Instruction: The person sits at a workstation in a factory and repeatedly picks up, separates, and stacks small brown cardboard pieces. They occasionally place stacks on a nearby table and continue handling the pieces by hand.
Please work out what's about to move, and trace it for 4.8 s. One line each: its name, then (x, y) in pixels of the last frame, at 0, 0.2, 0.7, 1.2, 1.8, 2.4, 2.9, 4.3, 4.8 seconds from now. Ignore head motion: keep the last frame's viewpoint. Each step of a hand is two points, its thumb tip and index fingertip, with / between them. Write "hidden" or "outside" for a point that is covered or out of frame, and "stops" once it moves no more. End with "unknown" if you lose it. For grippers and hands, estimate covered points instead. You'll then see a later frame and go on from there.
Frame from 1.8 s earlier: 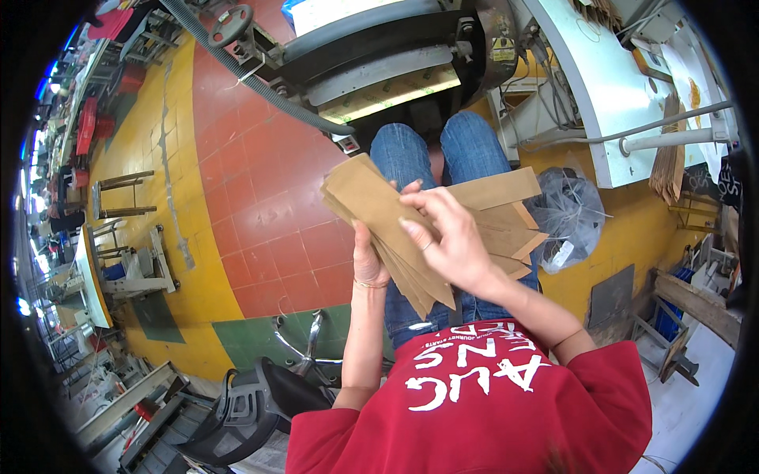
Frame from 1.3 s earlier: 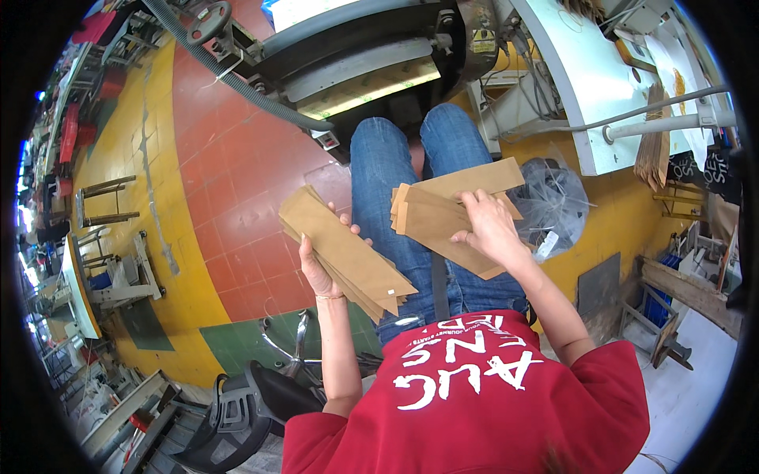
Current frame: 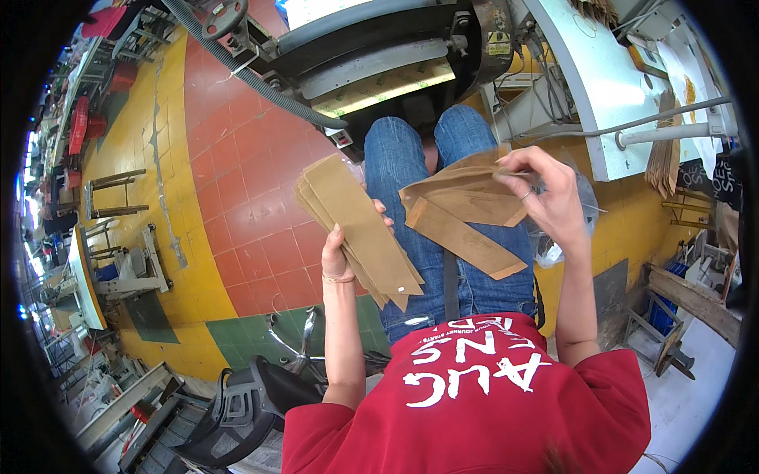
stack of wide brown strips: (359, 231) (359, 222) (399, 239) (330, 257) (359, 245) (384, 212) (445, 237) (432, 231) (395, 214)
loose pile of brown strips: (463, 213) (463, 213) (463, 213) (463, 205) (459, 182) hidden hidden hidden hidden
wide brown strip: (460, 178) (460, 165) (411, 241) hidden hidden hidden hidden hidden hidden
left hand: (335, 229)/(362, 187) (341, 219)/(365, 181) (356, 242)/(413, 190) (290, 264)/(320, 214) (331, 246)/(356, 203) (363, 213)/(387, 178) (413, 228)/(461, 198) (396, 226)/(424, 196) (377, 204)/(389, 167)
right hand: (509, 178)/(513, 166) (498, 152)/(500, 141) (386, 201)/(377, 180) (442, 247)/(451, 199) (451, 204)/(446, 172) (396, 235)/(387, 182) (425, 205)/(428, 116) (409, 198)/(435, 114) (454, 216)/(446, 201)

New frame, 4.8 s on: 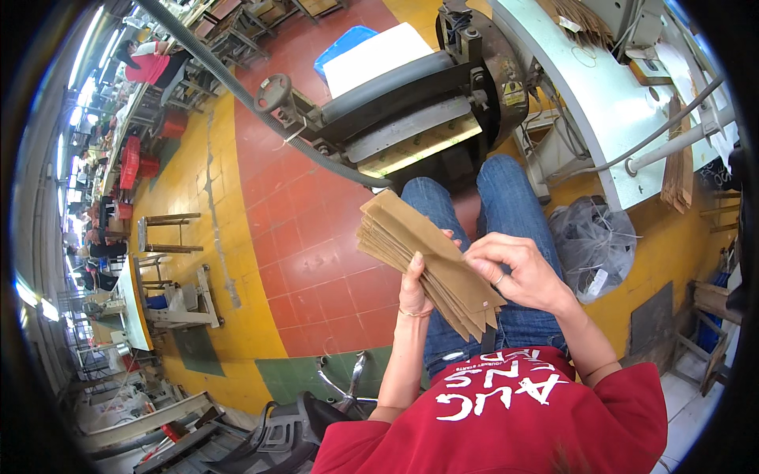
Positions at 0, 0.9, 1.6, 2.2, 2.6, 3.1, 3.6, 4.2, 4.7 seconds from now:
stack of wide brown strips: (429, 263) (429, 265) (465, 235) (395, 246) (411, 250) (432, 236) (430, 236) (464, 231) (488, 255)
thin rubber band: hidden hidden (596, 52) (583, 60) (577, 58) (471, 182) (491, 173) hidden hidden
left hand: (414, 255)/(426, 222) (400, 270)/(425, 225) (453, 210)/(457, 200) (360, 233)/(410, 219) (370, 236)/(419, 224) (391, 218)/(437, 211) (390, 217)/(438, 207) (429, 216)/(472, 207) (490, 236)/(487, 219)
right hand: (477, 262)/(470, 250) (462, 270)/(477, 236) (448, 179)/(480, 119) (571, 68)/(580, 70) (570, 62)/(578, 65) (486, 168)/(476, 160) (506, 161)/(495, 145) (479, 201)/(483, 141) (506, 260)/(409, 181)

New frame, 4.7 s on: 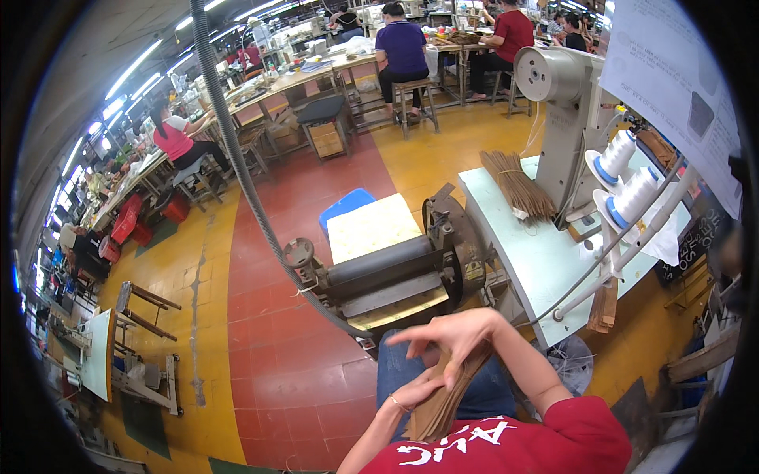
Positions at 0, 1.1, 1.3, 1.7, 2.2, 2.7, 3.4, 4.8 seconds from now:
stack of wide brown strips: (446, 389) (436, 391) (434, 382) (422, 333) (495, 167) (532, 240) (538, 248) (538, 248)
stack of narrow brown strips: (604, 302) (604, 302) (604, 302) (604, 302) (604, 302) (604, 302) (604, 302) (402, 377)
thin rubber band: hidden (440, 358) (436, 347) (429, 330) (500, 157) (546, 220) hidden (540, 247)
left hand: (448, 376)/(447, 364) (452, 384)/(442, 362) (438, 369)/(427, 352) (418, 325)/(411, 316) (421, 354)/(422, 333) (412, 380)/(405, 363) (418, 384)/(410, 365) (400, 378)/(406, 368)
right hand: (455, 388)/(394, 340) (444, 394)/(408, 326) (432, 379)/(401, 358) (431, 364)/(440, 335) (507, 207)/(520, 172) (530, 246)/(536, 245) (625, 271)/(655, 265) (419, 378)/(410, 364)

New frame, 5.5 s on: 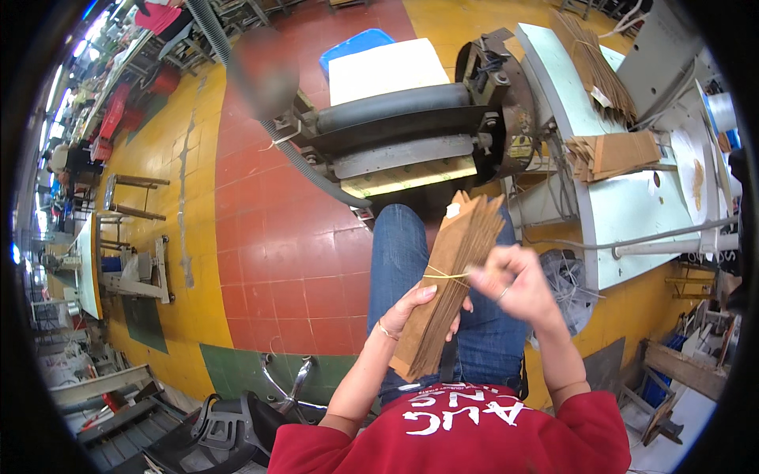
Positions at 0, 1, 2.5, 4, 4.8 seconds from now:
stack of narrow brown strips: (445, 284) (450, 313) (412, 295) (409, 319) (392, 298)
narrow brown strip with white label: hidden hidden hidden (494, 274) (472, 256)
left hand: (433, 289)/(463, 284) (451, 337)/(447, 283) (415, 299)/(432, 267) (383, 305)/(429, 290) (369, 282)/(403, 262)
right hand: (473, 273)/(501, 285) (658, 235)/(661, 231) (432, 354)/(449, 298) (495, 268)/(498, 254) (472, 262)/(472, 243)

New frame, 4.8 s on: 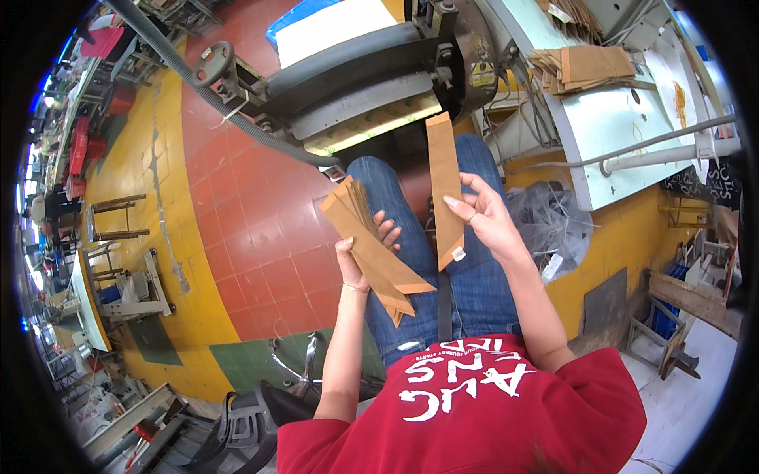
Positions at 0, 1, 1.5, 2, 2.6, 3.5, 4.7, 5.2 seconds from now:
stack of narrow brown strips: (371, 251) (373, 233) (372, 230) (374, 228) (378, 227) (375, 228) (380, 219) (378, 219)
narrow brown strip with white label: (446, 190) (344, 35) (344, 35) (344, 35) (344, 35) (344, 35) (364, 10) (337, 32)
narrow brown strip: hidden hidden (411, 143) (411, 119) (346, 41) stops
narrow brown strip: hidden hidden hidden hidden hidden (408, 150) (308, 59) (308, 59)
left hand: (348, 240)/(380, 214) (352, 228)/(372, 203) (352, 224)/(371, 198) (353, 225)/(373, 199) (367, 221)/(375, 199) (363, 223)/(373, 199) (378, 222)/(391, 203) (372, 227)/(389, 205)
right hand: (449, 199)/(447, 180) (416, 170)/(417, 161) (426, 180)/(429, 173) (419, 123)/(419, 124) (394, 241)/(407, 233) (416, 155)/(419, 155) (382, 26)/(354, 15) (330, 44)/(330, 41)

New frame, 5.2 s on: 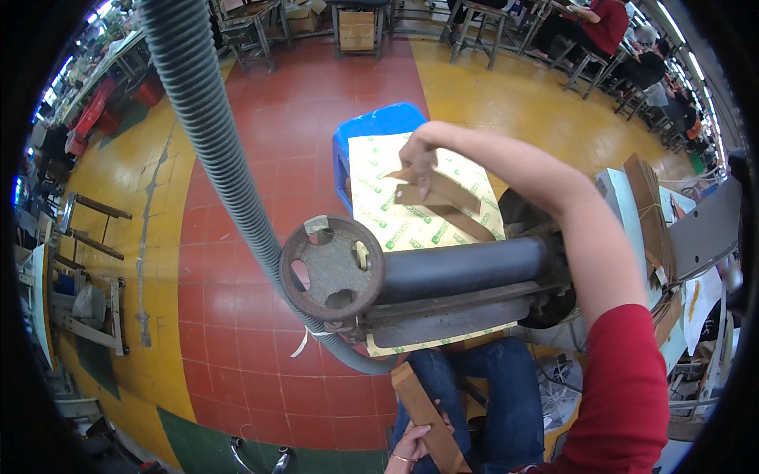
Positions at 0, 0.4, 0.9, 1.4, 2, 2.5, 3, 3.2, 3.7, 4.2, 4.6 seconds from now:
narrow brown strip with white label: (433, 182) (416, 156) hidden hidden hidden hidden hidden hidden hidden hidden hidden
narrow brown strip: hidden hidden hidden (480, 368) (463, 223) stops
narrow brown strip: hidden hidden hidden hidden hidden hidden hidden hidden hidden (431, 410) (464, 357)
left hand: (424, 428)/(437, 401) (426, 425)/(436, 397) (432, 424)/(430, 399) (410, 427)/(411, 394) (419, 418)/(417, 393) (418, 413)/(425, 392) (421, 410)/(420, 393) (418, 410)/(422, 392) (424, 422)/(434, 390) (419, 413)/(425, 397) (417, 410)/(422, 393)
right hand: (424, 199)/(416, 186) (397, 165)/(402, 139) (451, 459)/(464, 428) (481, 378)/(475, 375) (452, 406)/(449, 386) (461, 422)/(452, 416) (446, 435)/(464, 404) (435, 455)/(455, 410) (455, 438)/(441, 423) (469, 421)/(470, 413) (480, 380)/(474, 375)

